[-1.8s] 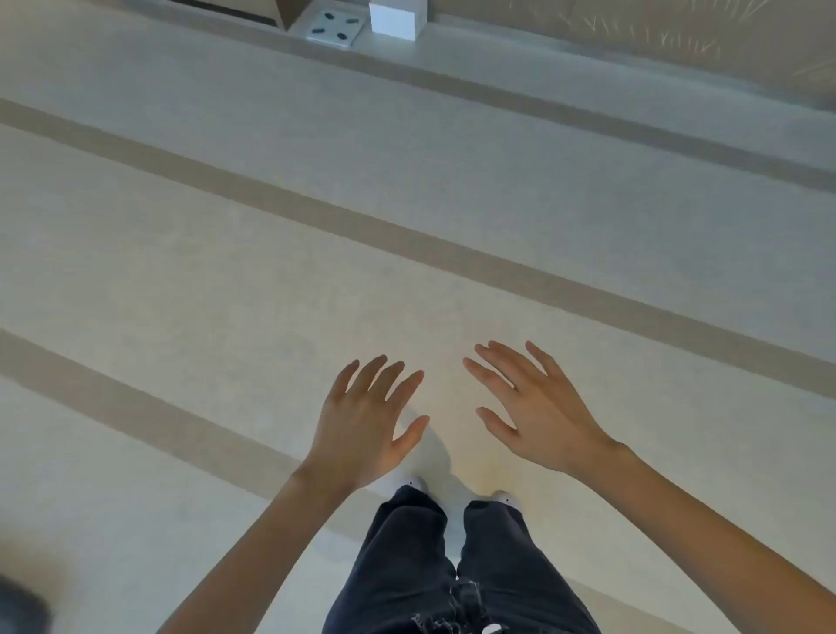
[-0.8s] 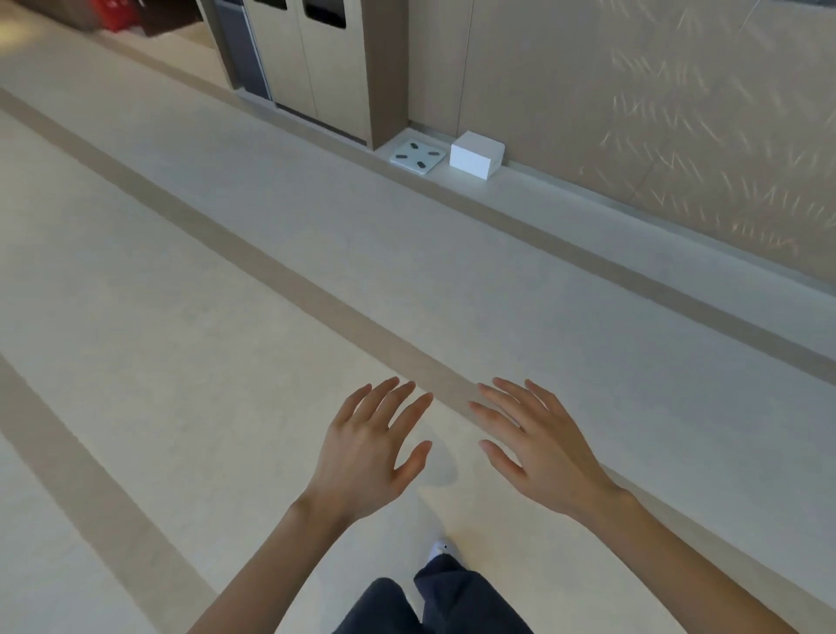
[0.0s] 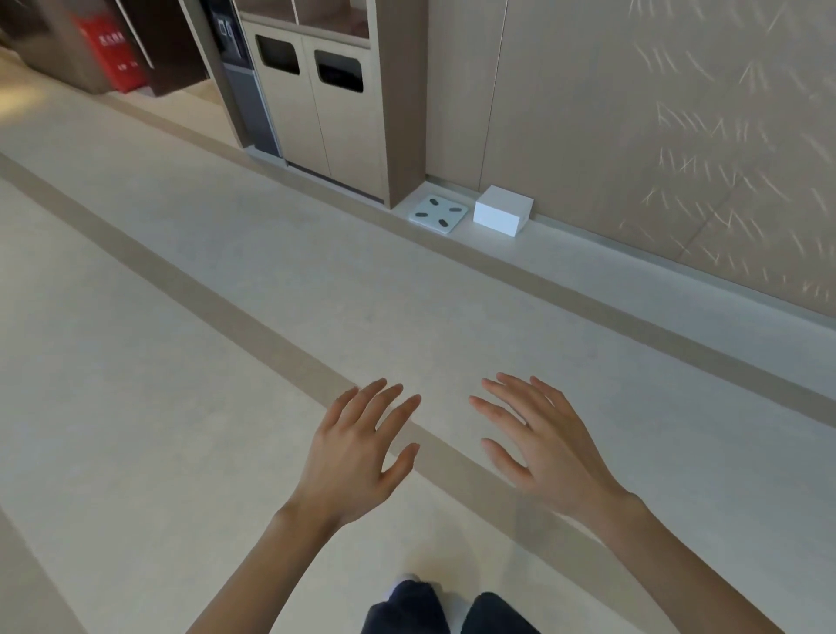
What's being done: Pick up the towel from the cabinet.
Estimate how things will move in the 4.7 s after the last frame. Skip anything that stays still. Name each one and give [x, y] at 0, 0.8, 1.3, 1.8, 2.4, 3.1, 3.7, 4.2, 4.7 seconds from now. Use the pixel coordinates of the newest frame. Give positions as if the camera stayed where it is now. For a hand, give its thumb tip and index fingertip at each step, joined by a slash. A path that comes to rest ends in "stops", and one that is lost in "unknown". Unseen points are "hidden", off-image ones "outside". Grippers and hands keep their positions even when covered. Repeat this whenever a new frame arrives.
left hand: [413, 442]/[412, 403] [403, 197]/[397, 187] [373, 145]/[372, 141] [330, 92]/[331, 88] [317, 49]/[317, 47] [293, 26]/[298, 24] [334, 17]/[338, 9] [354, 34]/[361, 29] [332, 34]/[342, 29]
right hand: [487, 436]/[476, 402] [448, 192]/[438, 177] [409, 151]/[403, 137] [360, 99]/[357, 86] [341, 50]/[338, 44] [320, 30]/[321, 22] [348, 14]/[351, 11] [353, 25]/[356, 18] [346, 26]/[352, 20]

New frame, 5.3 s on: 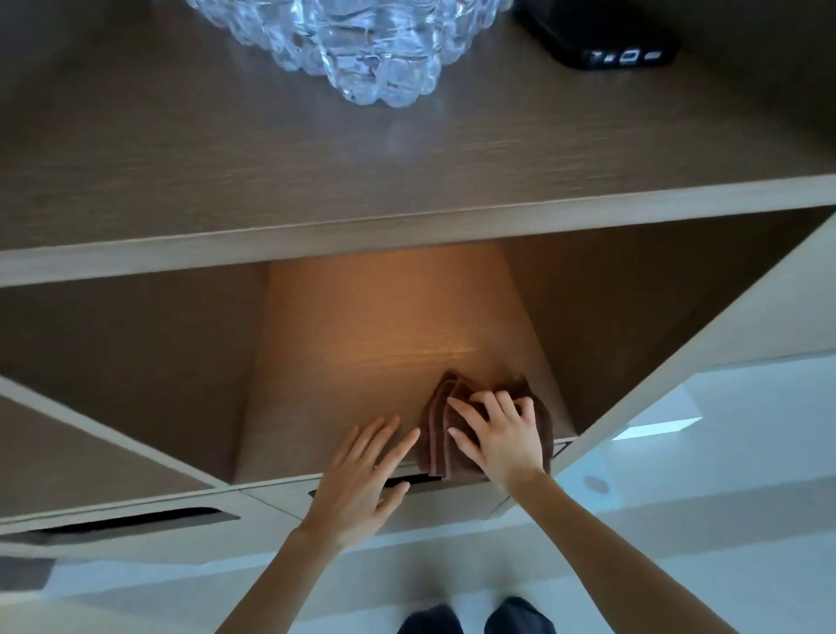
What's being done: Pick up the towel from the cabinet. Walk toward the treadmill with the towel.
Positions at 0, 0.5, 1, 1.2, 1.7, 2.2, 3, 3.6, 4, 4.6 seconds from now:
brown towel: [481, 426] [605, 562] outside outside hidden hidden hidden hidden hidden hidden
left hand: [409, 480]/[413, 429] [462, 506]/[456, 467] outside outside outside unknown
right hand: [454, 423]/[459, 400] [570, 537]/[597, 521] outside outside unknown

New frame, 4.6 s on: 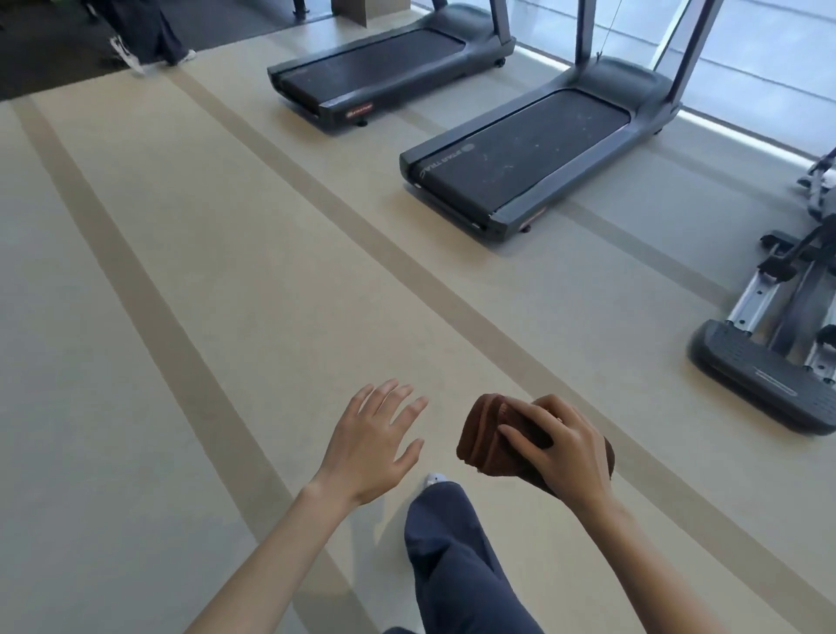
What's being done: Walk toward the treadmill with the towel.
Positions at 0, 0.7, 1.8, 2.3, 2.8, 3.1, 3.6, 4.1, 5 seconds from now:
brown towel: [529, 441] [504, 230] [478, 79] [513, 42] [553, 38] [610, 47] [701, 55] [758, 31] [767, 38]
left hand: [417, 440]/[418, 405] [431, 221]/[432, 212] [425, 67]/[428, 68] [467, 46]/[474, 41] [518, 34]/[529, 32] [572, 49]/[583, 45] [647, 59]/[654, 53] [704, 36]/[703, 37] [726, 53]/[716, 54]
right hand: [509, 423]/[511, 406] [489, 219]/[493, 216] [470, 69]/[475, 69] [507, 31]/[512, 38] [551, 25]/[557, 35] [606, 37]/[611, 43] [695, 49]/[702, 46] [748, 25]/[754, 24] [757, 34]/[758, 33]

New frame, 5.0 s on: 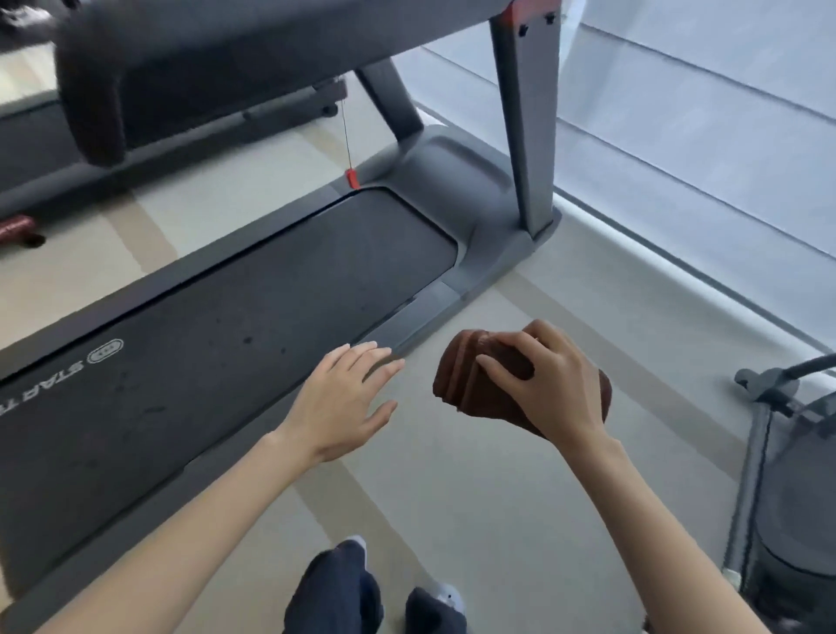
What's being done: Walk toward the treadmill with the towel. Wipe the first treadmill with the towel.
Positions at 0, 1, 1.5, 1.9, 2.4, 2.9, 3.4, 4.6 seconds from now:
brown towel: [515, 379] [405, 286] [375, 292] [374, 294] [367, 291] [363, 314] [362, 309] [376, 286]
left hand: [391, 400]/[392, 367] [366, 300]/[363, 289] [345, 314]/[338, 306] [348, 318]/[337, 310] [340, 320]/[332, 309] [340, 323]/[331, 309] [335, 327]/[327, 316] [352, 306]/[341, 292]
right hand: [484, 356]/[493, 344] [392, 277]/[397, 274] [368, 298]/[364, 289] [365, 304]/[366, 297] [357, 298]/[355, 285] [361, 317]/[352, 306] [356, 309]/[347, 303] [367, 290]/[365, 284]

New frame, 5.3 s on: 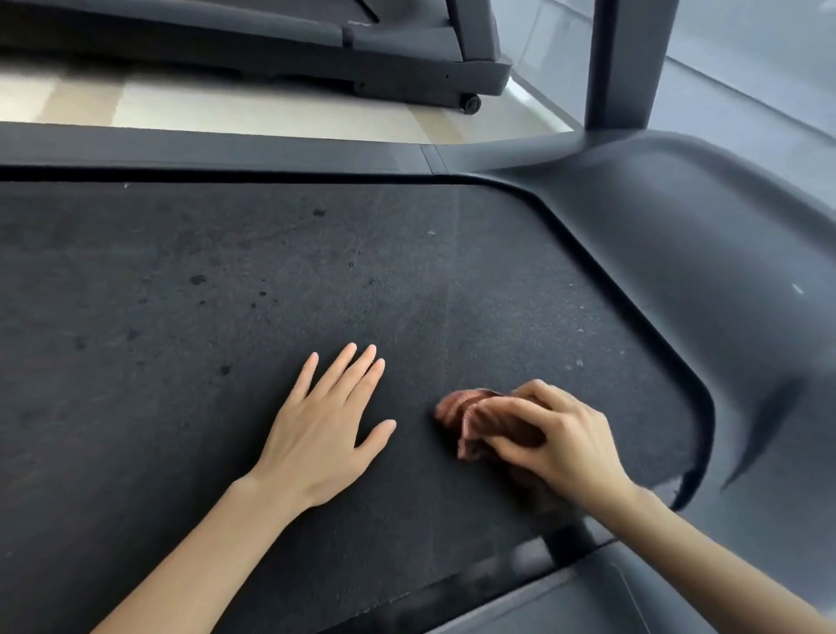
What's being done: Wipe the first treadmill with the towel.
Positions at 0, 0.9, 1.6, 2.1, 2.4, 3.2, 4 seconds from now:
brown towel: [507, 438] [563, 475] [649, 354] [615, 327] [572, 331] [344, 359] [256, 385]
left hand: [391, 416]/[379, 351] [454, 426]/[435, 379] [482, 404]/[470, 356] [457, 396]/[444, 351] [457, 394]/[446, 346] [191, 530]/[194, 444] outside
right hand: [489, 438]/[484, 410] [522, 472]/[525, 442] [610, 321]/[618, 309] [577, 304]/[589, 294] [541, 317]/[543, 301] [289, 340]/[305, 324] [193, 369]/[209, 338]

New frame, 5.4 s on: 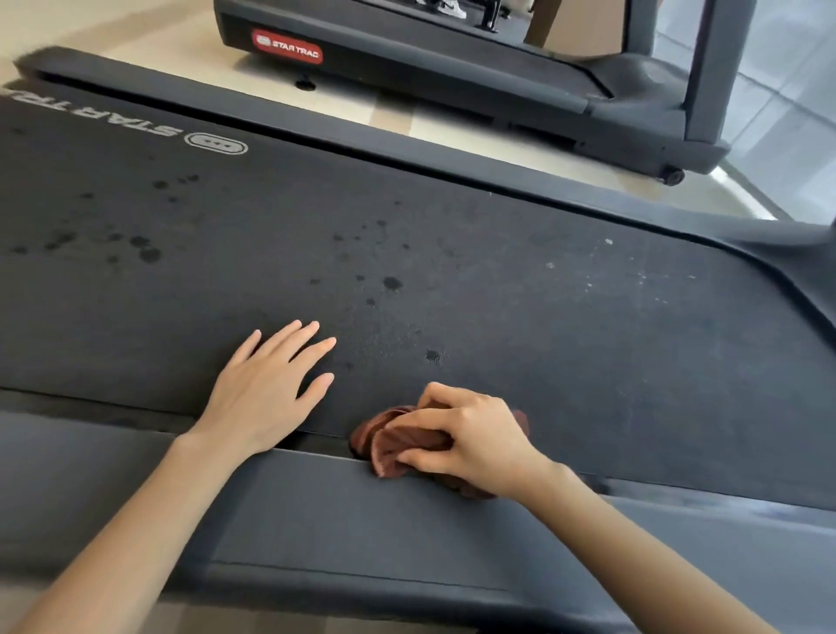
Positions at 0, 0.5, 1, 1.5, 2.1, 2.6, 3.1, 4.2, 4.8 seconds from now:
brown towel: [438, 446] [423, 412] [472, 379] [527, 344] [497, 324] [375, 296] [329, 298] [415, 419] [305, 379]
left hand: [324, 372]/[327, 334] [280, 370]/[271, 329] [322, 359]/[311, 314] [351, 341]/[341, 307] [348, 344]/[339, 312] [223, 354]/[206, 316] [217, 361]/[200, 316] [146, 369]/[153, 325] outside
right hand: [394, 454]/[385, 422] [391, 414]/[384, 397] [453, 380]/[444, 358] [510, 344]/[506, 327] [472, 325]/[471, 304] [340, 298]/[340, 282] [290, 300]/[289, 281] [378, 443]/[365, 422] [264, 387]/[274, 361]

